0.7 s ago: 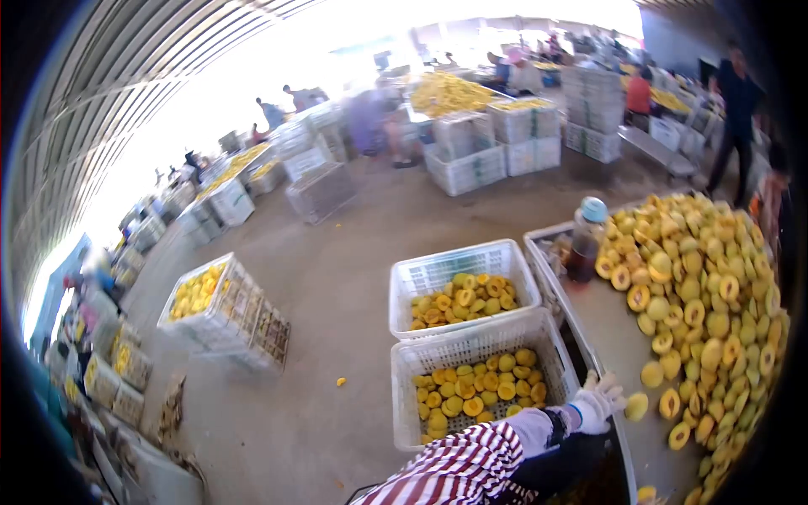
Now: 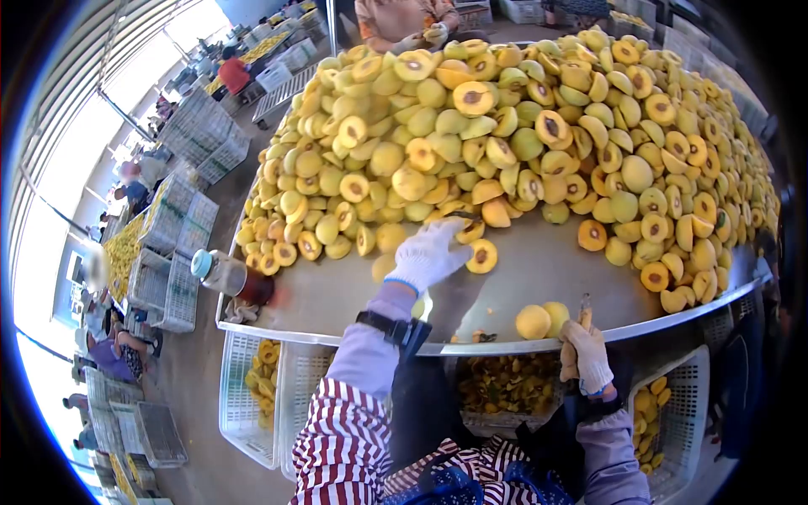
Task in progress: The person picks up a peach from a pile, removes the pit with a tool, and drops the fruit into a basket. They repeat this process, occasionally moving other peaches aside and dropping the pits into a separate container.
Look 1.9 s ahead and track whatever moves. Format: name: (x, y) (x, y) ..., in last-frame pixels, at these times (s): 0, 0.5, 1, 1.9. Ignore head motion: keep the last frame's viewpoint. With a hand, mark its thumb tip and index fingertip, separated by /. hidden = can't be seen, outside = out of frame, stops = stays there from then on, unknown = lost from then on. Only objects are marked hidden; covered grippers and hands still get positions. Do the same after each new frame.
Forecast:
orange peach half: (496, 213) (496, 213) (496, 213) (527, 284)
yellow peach half with pit: (468, 230) (482, 295) (470, 302) hidden
yellow peach half with pit: hidden (433, 259) (453, 260) (436, 280)
left hand: (469, 253)/(456, 226) (478, 290)/(470, 268) (464, 272)/(447, 241) (503, 265)/(506, 258)

